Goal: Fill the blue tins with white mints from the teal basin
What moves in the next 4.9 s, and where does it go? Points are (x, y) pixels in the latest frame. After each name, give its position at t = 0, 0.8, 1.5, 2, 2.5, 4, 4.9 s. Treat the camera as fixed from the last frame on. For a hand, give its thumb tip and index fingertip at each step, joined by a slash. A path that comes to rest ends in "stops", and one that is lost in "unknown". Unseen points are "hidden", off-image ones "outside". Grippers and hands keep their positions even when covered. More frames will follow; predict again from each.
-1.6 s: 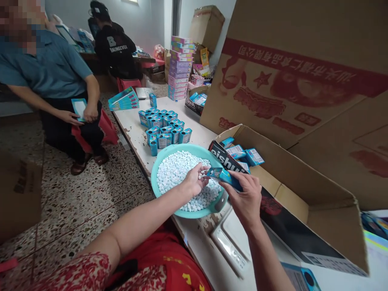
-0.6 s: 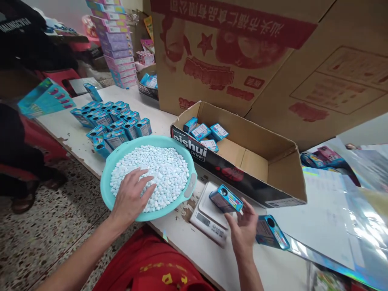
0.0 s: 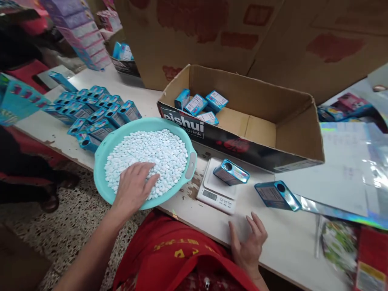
blue mint tin: (230, 173) (230, 173) (239, 180) (130, 81) hidden (131, 107) (131, 107)
blue mint tin: (277, 196) (277, 196) (277, 196) (277, 196) (277, 196) (143, 149) (149, 141)
left hand: (156, 175)/(155, 165) (149, 171)/(150, 168) (233, 181)/(240, 173) (135, 84)/(120, 72) unknown
right hand: (231, 222)/(246, 215) (235, 221)/(238, 216) (234, 228)/(236, 220) unknown

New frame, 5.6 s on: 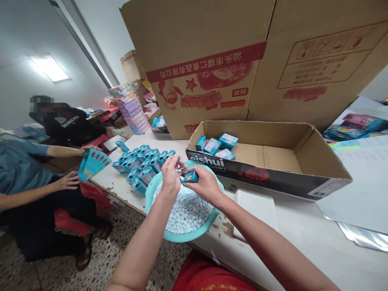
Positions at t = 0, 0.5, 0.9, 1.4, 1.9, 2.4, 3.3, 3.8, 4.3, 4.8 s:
blue mint tin: (190, 176) (190, 176) (201, 177) (206, 175) (189, 181) (191, 178) (192, 181) (194, 180) (206, 179) (199, 181)
left hand: (179, 154)/(179, 158) (179, 156)/(179, 158) (184, 173)/(179, 174) (192, 182)/(185, 184) (172, 156)/(172, 163) (179, 154)/(177, 160) (185, 153)/(181, 161) (184, 155)/(181, 159) unknown
right hand: (184, 183)/(187, 174) (183, 183)/(186, 173) (195, 178)/(200, 169) (199, 176)/(205, 167) (185, 187)/(188, 176) (187, 184)/(189, 175) (188, 186)/(191, 176) (189, 185)/(191, 176) (202, 182)/(206, 172) (195, 185)/(198, 176)

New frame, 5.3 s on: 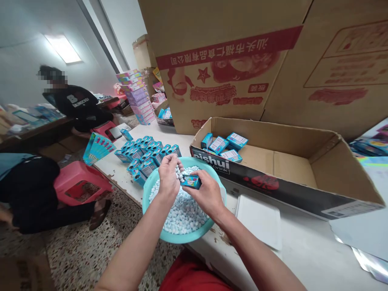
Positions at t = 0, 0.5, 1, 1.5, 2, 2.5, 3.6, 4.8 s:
blue mint tin: (191, 181) (205, 188) (264, 206) (266, 209) (266, 209) (266, 209) (198, 183) (266, 213)
left hand: (179, 153)/(175, 158) (179, 165)/(176, 163) (178, 208)/(178, 201) (184, 207)/(181, 202) (185, 206)/(181, 201) (186, 205)/(183, 197) (179, 175)/(184, 174) (178, 203)/(175, 195)
right hand: (185, 186)/(189, 177) (199, 191)/(205, 180) (262, 205)/(270, 200) (308, 262)/(314, 258) (294, 284)/(312, 279) (279, 235)/(306, 224) (193, 185)/(194, 177) (270, 218)/(278, 209)

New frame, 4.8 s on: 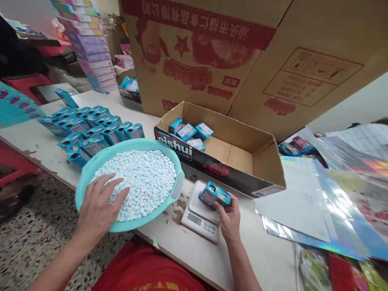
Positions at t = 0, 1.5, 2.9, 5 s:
blue mint tin: (215, 196) (214, 197) (168, 157) (132, 132)
left hand: (128, 189)/(126, 180) (136, 188)/(135, 182) (143, 154)/(144, 151) (43, 144)/(27, 139)
right hand: (217, 200)/(224, 193) (224, 223)/(242, 211) (165, 161)/(165, 154) (203, 135)/(209, 128)

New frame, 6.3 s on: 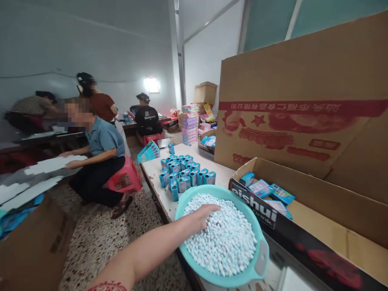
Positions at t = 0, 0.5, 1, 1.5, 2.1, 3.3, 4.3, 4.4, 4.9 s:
blue mint tin: hidden hidden outside (233, 213) (231, 212) (235, 212) (254, 218) (254, 219) (237, 213)
handful of white mints: hidden (211, 209) (214, 208) (220, 193) (222, 197) (226, 197) hidden hidden hidden
left hand: (224, 206)/(222, 208) (209, 193)/(215, 196) (216, 193)/(218, 197) (222, 176)/(221, 182) (229, 179)/(222, 180) (236, 179)/(231, 184) unknown

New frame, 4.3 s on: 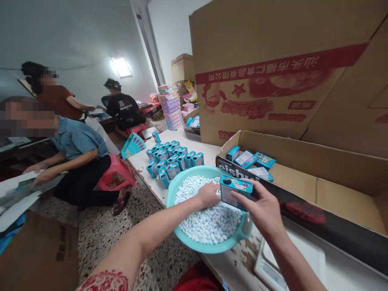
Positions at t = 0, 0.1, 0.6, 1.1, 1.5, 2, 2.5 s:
blue mint tin: (236, 192) (236, 193) (221, 190) (216, 187) (218, 186) (219, 187) (219, 191)
right hand: (234, 191)/(239, 182) (233, 192)/(238, 182) (217, 192)/(221, 185) (212, 190)/(215, 183) (213, 191)/(217, 183) (214, 190)/(217, 182) (215, 193)/(218, 185)

